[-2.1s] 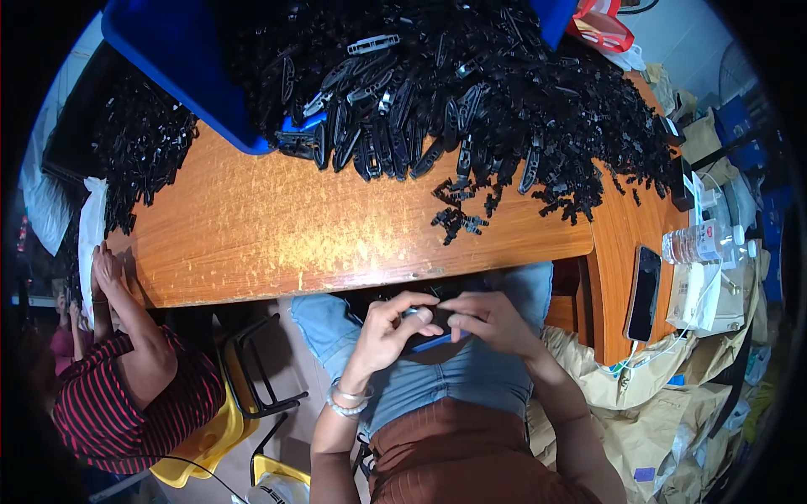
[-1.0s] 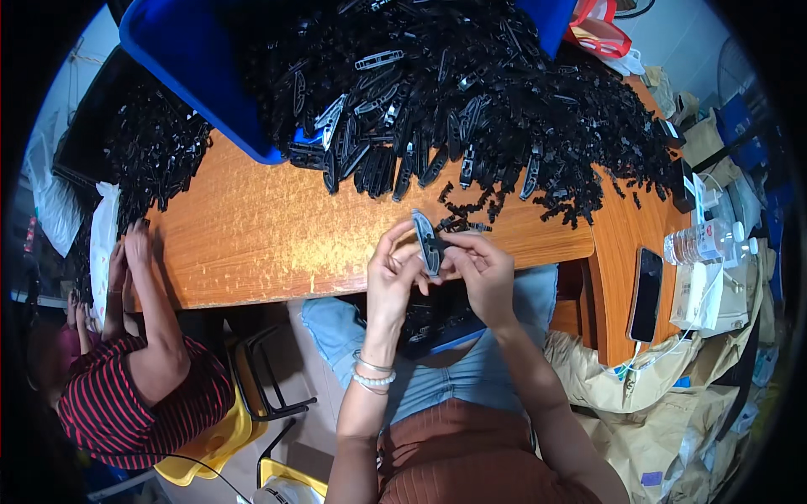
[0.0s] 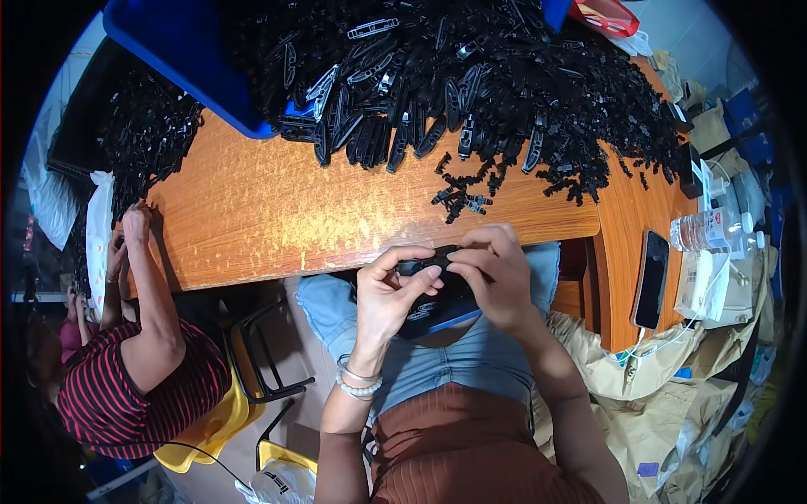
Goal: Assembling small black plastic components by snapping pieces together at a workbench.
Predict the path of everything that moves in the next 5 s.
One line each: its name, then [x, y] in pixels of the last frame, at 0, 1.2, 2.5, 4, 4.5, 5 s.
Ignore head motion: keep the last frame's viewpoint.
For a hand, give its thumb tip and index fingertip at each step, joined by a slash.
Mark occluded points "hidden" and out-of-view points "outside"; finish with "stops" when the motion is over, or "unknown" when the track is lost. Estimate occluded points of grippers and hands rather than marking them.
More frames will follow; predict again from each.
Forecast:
black oval plastic clip: [398, 147] [389, 173] hidden hidden hidden hidden
black oval plastic clip: hidden hidden hidden [353, 153] [357, 176] [411, 261]
left hand: [438, 276]/[432, 257] [386, 185]/[382, 180] [387, 170]/[372, 167] [396, 241]/[396, 231] [367, 189]/[356, 180] [430, 268]/[425, 243]
right hand: [460, 263]/[457, 249] [455, 190]/[457, 182] [460, 191]/[460, 185] [453, 275]/[445, 266] [444, 186]/[434, 176] [449, 251]/[443, 239]

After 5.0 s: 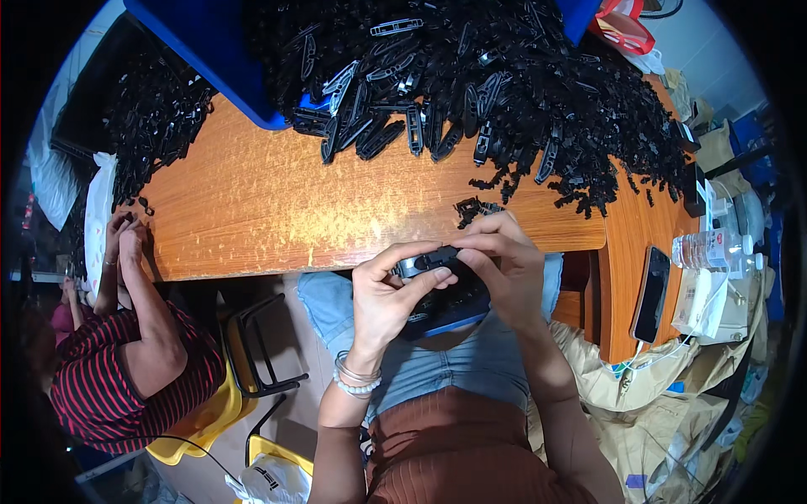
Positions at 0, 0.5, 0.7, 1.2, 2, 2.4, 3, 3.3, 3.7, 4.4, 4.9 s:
black oval plastic clip: [425, 263] [438, 288] hidden hidden hidden hidden hidden hidden hidden hidden hidden
black oval plastic clip: [414, 130] [414, 130] [414, 130] [402, 146] [457, 268] [457, 273] hidden hidden hidden hidden hidden
black oval plastic clip: [446, 142] [446, 142] [446, 142] [446, 142] [446, 142] [446, 142] [449, 136] [422, 187] [441, 251] hidden hidden
left hand: [442, 272]/[438, 246] [438, 293]/[446, 278] [415, 222]/[418, 215] [403, 168]/[386, 141] [455, 282]/[443, 261] [450, 283]/[441, 266] [445, 152]/[431, 143] [410, 196]/[412, 190] [450, 263]/[450, 239] [404, 205]/[402, 198] [385, 169]/[377, 160]
right hand: [462, 256]/[457, 243] [462, 291]/[457, 272] [478, 257]/[471, 252] [487, 186]/[479, 175] [487, 265]/[483, 257] [475, 282]/[471, 263] [465, 188]/[469, 186] [486, 188]/[485, 180] [478, 249]/[473, 239] [474, 276]/[463, 268] [481, 187]/[482, 182]

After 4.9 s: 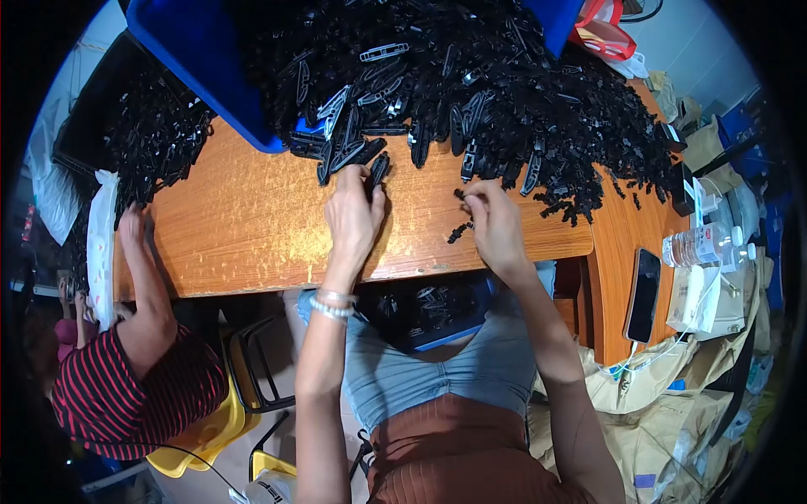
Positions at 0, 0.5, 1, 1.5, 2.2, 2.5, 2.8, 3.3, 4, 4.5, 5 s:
black oval plastic clip: [377, 174] [423, 267] [427, 279] [439, 301] hidden hidden hidden hidden hidden hidden hidden
black oval plastic clip: hidden hidden hidden hidden hidden hidden hidden hidden hidden [413, 261] [436, 288]
heap of black plastic clips: [403, 76] [403, 76] [403, 76] [403, 76] [403, 76] [449, 59] [439, 100] [453, 113] [407, 127] stops
left hand: [375, 189]/[367, 181] [434, 279]/[425, 257] [438, 289]/[433, 268] [435, 305]/[438, 295] [531, 253]/[553, 221] [539, 244]/[557, 220] [535, 260]/[551, 236] [524, 261]/[533, 235] [389, 215]/[407, 192] [410, 274]/[403, 255] [435, 302]/[436, 283]
right hand: [467, 202]/[467, 197] [468, 252]/[456, 242] [462, 268]/[461, 264] [453, 310]/[449, 295] [541, 68]/[549, 64] [517, 64]/[531, 64] [477, 76]/[483, 70] [498, 87]/[497, 80] [463, 260]/[465, 251] [475, 255]/[470, 243] [470, 287]/[464, 275]

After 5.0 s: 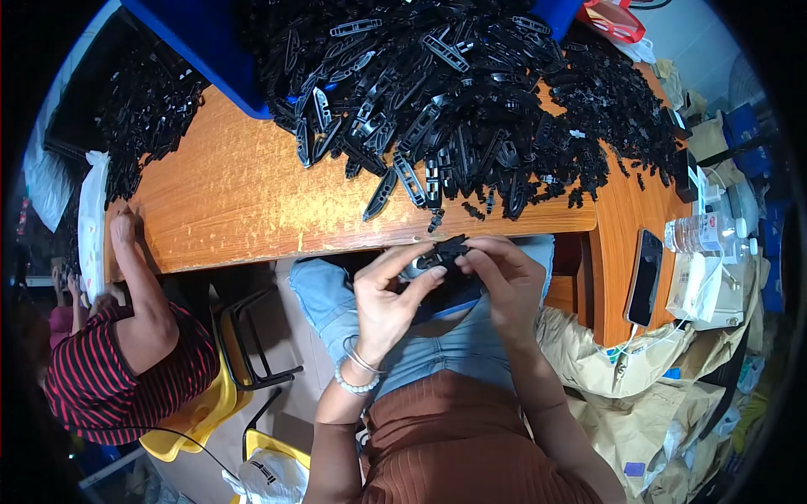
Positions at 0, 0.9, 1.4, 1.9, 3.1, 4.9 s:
black oval plastic clip: [436, 257] [436, 275] hidden hidden hidden hidden
black oval plastic clip: [380, 195] [380, 195] [381, 185] [407, 240] hidden hidden
black oval plastic clip: [409, 180] [409, 180] [409, 180] [409, 180] [409, 180] [443, 267]
small black zigzag strip: [436, 219] [436, 219] [442, 225] [449, 232] hidden hidden
left hand: [435, 272]/[436, 252] [436, 284]/[440, 272] [377, 209]/[371, 188] [404, 259]/[396, 233] [402, 221]/[408, 203] [446, 279]/[444, 263]
right hand: [472, 257]/[466, 245] [454, 285]/[450, 266] [437, 235]/[428, 226] [465, 223]/[452, 215] [469, 243]/[469, 231] [467, 276]/[465, 260]

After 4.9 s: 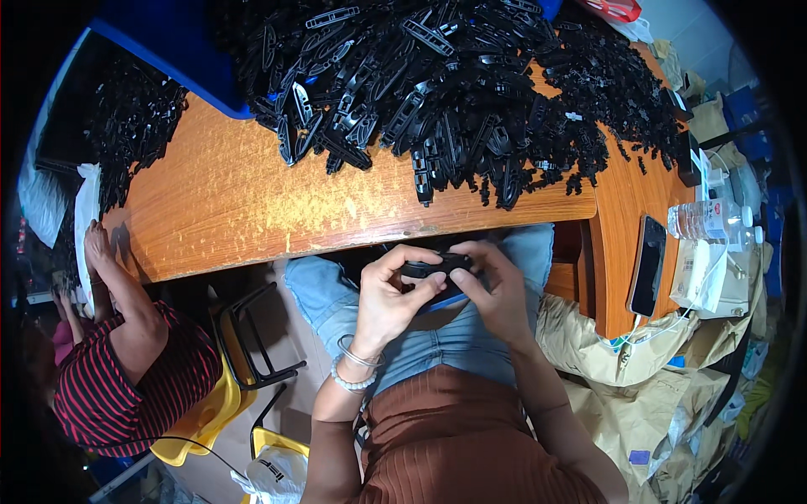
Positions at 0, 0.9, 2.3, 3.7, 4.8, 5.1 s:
black oval plastic clip: [422, 178] [422, 178] [446, 260] hidden hidden hidden
black oval plastic clip: hidden hidden hidden hidden [430, 245] [458, 257]
left hand: [440, 275]/[437, 258] [427, 274]/[426, 267] [445, 268]/[437, 235] [439, 164]/[420, 174] [425, 256]/[422, 242] [454, 262]/[450, 230]
right hand: [462, 271]/[460, 255] [454, 279]/[449, 259] [467, 254]/[469, 241] [463, 189]/[476, 176] [481, 248]/[476, 235] [478, 252]/[475, 241]

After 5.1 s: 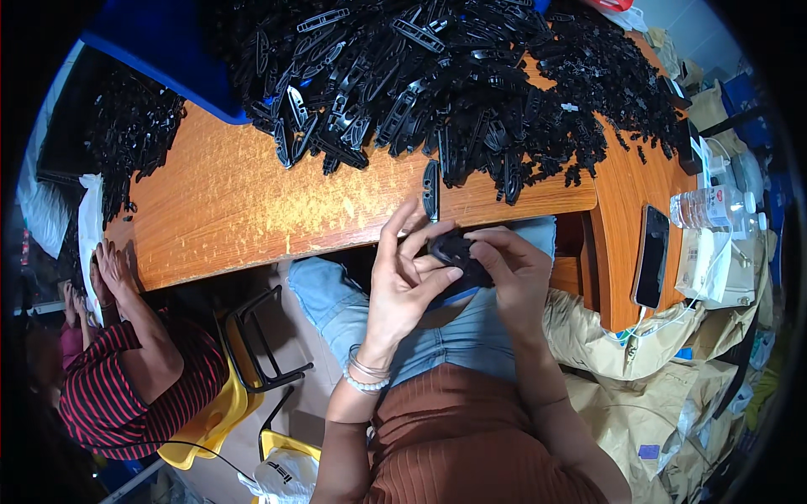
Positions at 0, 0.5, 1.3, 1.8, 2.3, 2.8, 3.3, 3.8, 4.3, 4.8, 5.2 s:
black oval plastic clip: [431, 189] [431, 189] [431, 189] [425, 204] [448, 221] [451, 226] [452, 227] [493, 233] [543, 189] [522, 225] [482, 242]
small black zigzag strip: hidden hidden hidden hidden [539, 194] [548, 185] [546, 174] [568, 191] [559, 187] [529, 234] [499, 243]
left hand: [450, 258]/[445, 227] [446, 271]/[441, 249] [429, 245]/[415, 235] [425, 217]/[410, 199] [451, 234]/[440, 214] [451, 238]/[443, 218] [452, 238]/[445, 220] [494, 243]/[488, 224] [539, 198]/[542, 178] [512, 238]/[508, 188] [490, 257]/[487, 234]
right hand: [474, 247]/[471, 236] [475, 257]/[475, 250] [503, 250]/[498, 239] [536, 195]/[540, 189] [541, 202]/[551, 183] [565, 200]/[568, 193] [559, 189]/[559, 180] [571, 197]/[570, 193] [568, 190]/[565, 183] [541, 224]/[538, 215] [517, 239]/[516, 236]

